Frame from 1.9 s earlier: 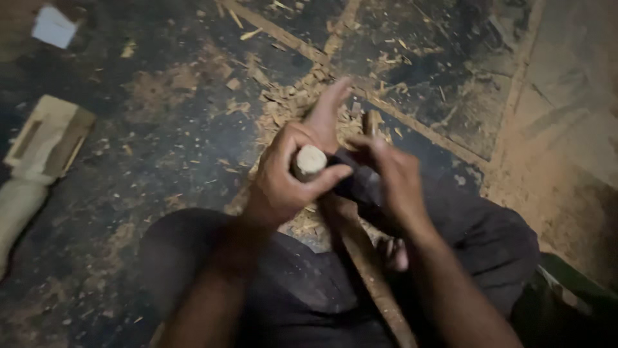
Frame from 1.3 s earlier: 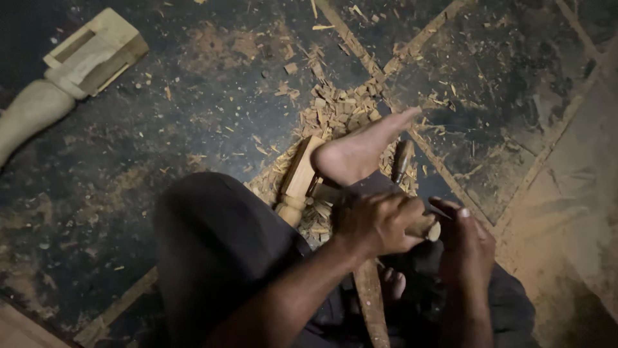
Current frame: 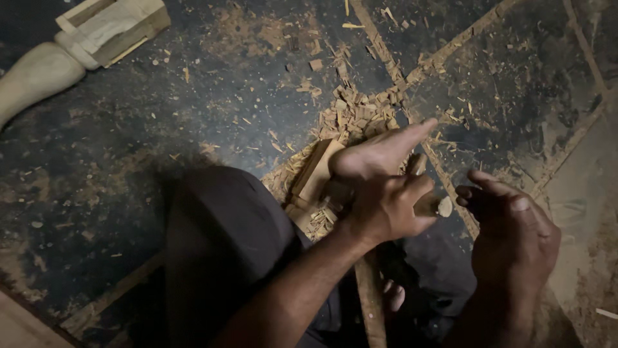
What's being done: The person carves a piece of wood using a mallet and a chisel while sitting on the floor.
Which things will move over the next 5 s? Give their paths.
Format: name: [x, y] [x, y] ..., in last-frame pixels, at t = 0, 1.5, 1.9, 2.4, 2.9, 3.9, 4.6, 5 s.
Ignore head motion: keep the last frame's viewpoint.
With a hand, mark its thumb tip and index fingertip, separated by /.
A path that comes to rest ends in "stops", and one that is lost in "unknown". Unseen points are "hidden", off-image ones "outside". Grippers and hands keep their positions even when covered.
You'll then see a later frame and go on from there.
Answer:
chisel with pale round wooden handle: [427, 205] [372, 148] [351, 143] hidden hidden [388, 158] [403, 190] hidden
left hand: [433, 206]/[419, 196] [390, 163]/[388, 155] [369, 150]/[362, 147] [355, 157]/[352, 153] [362, 159]/[361, 152] [404, 171]/[411, 156] [413, 191]/[409, 185] [418, 180]/[421, 161]
right hand: [522, 201]/[489, 189] [442, 241]/[430, 230] [491, 232]/[455, 208] [357, 144]/[350, 156] [351, 129]/[363, 172] [498, 154]/[434, 146] [551, 165]/[472, 148] [416, 153]/[387, 164]

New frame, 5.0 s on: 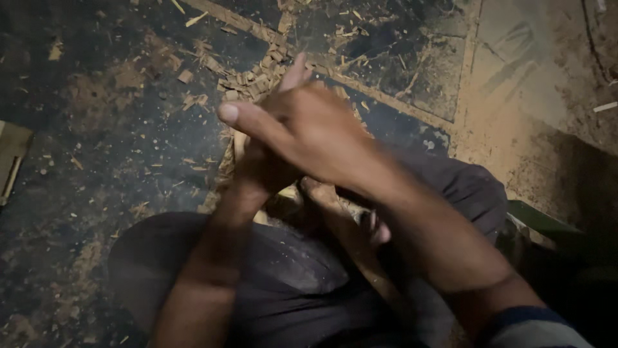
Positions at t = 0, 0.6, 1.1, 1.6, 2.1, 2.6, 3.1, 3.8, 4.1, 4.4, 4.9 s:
chisel with pale round wooden handle: hidden hidden hidden [272, 111] [273, 112] [243, 126] [207, 144] [246, 151] hidden hidden hidden
left hand: [318, 127]/[313, 107] [221, 116]/[252, 122] [285, 141]/[283, 119] [297, 106]/[288, 77] [297, 114]/[289, 117] [296, 127]/[300, 95] [241, 133]/[234, 140] [275, 139]/[269, 143] [249, 143]/[254, 145] [218, 138]/[233, 135] [211, 154]/[237, 149]
right hand: [253, 119]/[262, 138] [203, 148]/[256, 168] [218, 127]/[240, 131] [365, 69]/[323, 89] [343, 47]/[285, 79] [207, 123]/[242, 148] [364, 82]/[325, 101] [340, 111]/[284, 127] [194, 141]/[235, 161] [186, 155]/[238, 173] [188, 163]/[236, 179]

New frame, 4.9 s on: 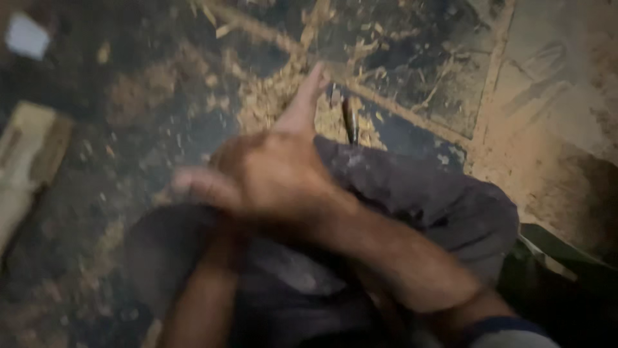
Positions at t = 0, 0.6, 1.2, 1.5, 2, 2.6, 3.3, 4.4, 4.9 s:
left hand: [226, 153]/[250, 151] [283, 153]/[278, 151] [276, 150]/[263, 149] [337, 138]/[315, 100] [358, 116]/[342, 72] [263, 160]/[275, 156] [295, 142]/[271, 119] [339, 87]/[333, 82] [353, 121]/[330, 81]
right hand: [202, 157]/[245, 177] [314, 115]/[291, 117] [376, 107]/[316, 119] [342, 198]/[278, 182] [205, 155]/[256, 173] [231, 154]/[243, 159] [297, 143]/[284, 155] [220, 152]/[266, 171] [190, 153]/[238, 177]

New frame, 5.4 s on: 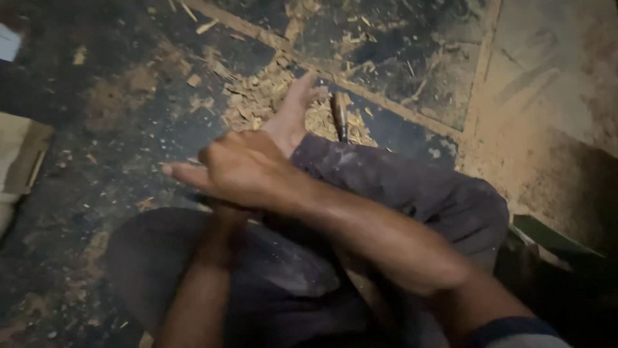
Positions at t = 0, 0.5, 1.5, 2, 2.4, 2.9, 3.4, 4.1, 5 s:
wooden mallet: [355, 271] [355, 271] [272, 164] [266, 163] [266, 165] [306, 151] [269, 177] [289, 163] [255, 166]
left hand: [229, 153]/[255, 140] [241, 151]/[240, 143] [252, 142]/[242, 143] [263, 152]/[254, 141] [271, 153]/[261, 126] [268, 157]/[261, 145] [257, 175]/[259, 166] [260, 151]/[253, 152] [264, 160]/[254, 147]
right hand: [162, 162]/[212, 181] [210, 144]/[214, 129] [324, 227]/[328, 173] [310, 222]/[324, 151] [311, 227]/[332, 160] [306, 218]/[325, 175] [309, 234]/[326, 174] [313, 230]/[337, 171] [303, 221]/[317, 166]

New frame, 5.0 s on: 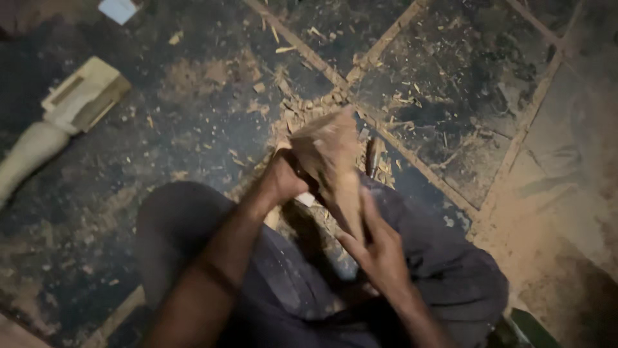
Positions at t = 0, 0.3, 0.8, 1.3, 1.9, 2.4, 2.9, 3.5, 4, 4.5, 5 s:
chisel with pale round wooden handle: hidden hidden hidden hidden [295, 172] [262, 137] [292, 160] hidden hidden [291, 170] [286, 165]
wooden mallet: [333, 169] [316, 177] [347, 170] [338, 175] [337, 177] [333, 264] [366, 280] stops
left hand: [322, 176]/[317, 163] [312, 179]/[312, 166] [315, 172]/[308, 168] [307, 155]/[318, 150] [312, 177]/[314, 161] [295, 134]/[282, 136] [318, 164]/[307, 162] [315, 176]/[308, 169] [314, 171]/[311, 158] [311, 176]/[308, 161] [315, 163]/[304, 161]
right hand: [341, 237]/[369, 193] [336, 243]/[357, 205] [347, 245]/[379, 195] [336, 237]/[369, 196] [344, 246]/[366, 199] [343, 299]/[344, 272] [364, 252]/[364, 217] [258, 154]/[284, 181] [251, 144]/[287, 171] [302, 121]/[289, 131] [405, 132]/[345, 137]

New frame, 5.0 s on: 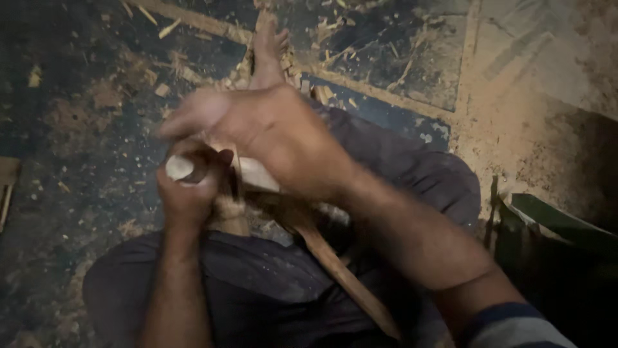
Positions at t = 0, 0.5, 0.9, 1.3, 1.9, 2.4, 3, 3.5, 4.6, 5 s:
chisel with pale round wooden handle: [185, 170] hidden hidden hidden hidden [213, 189] [186, 172] [204, 167] [207, 172] hidden
wooden mallet: [322, 251] [322, 251] [322, 251] [322, 251] [322, 251] [322, 251] [322, 245] [320, 243] [284, 149] [239, 172]
left hand: [219, 153]/[206, 156] [233, 161]/[220, 154] [241, 175]/[228, 162] [241, 174]/[230, 155] [244, 179]/[228, 154] [237, 179]/[214, 157] [220, 157]/[203, 161] [231, 156]/[217, 162] [234, 158]/[222, 167] [201, 159]/[213, 147]
right hand: [235, 107]/[197, 130] [123, 176]/[169, 173] [134, 205]/[191, 190] [146, 223]/[168, 203] [145, 233]/[177, 209] [207, 159]/[204, 146] [323, 270]/[326, 224] [321, 266]/[322, 225] [329, 232]/[324, 167] [313, 236]/[293, 177]

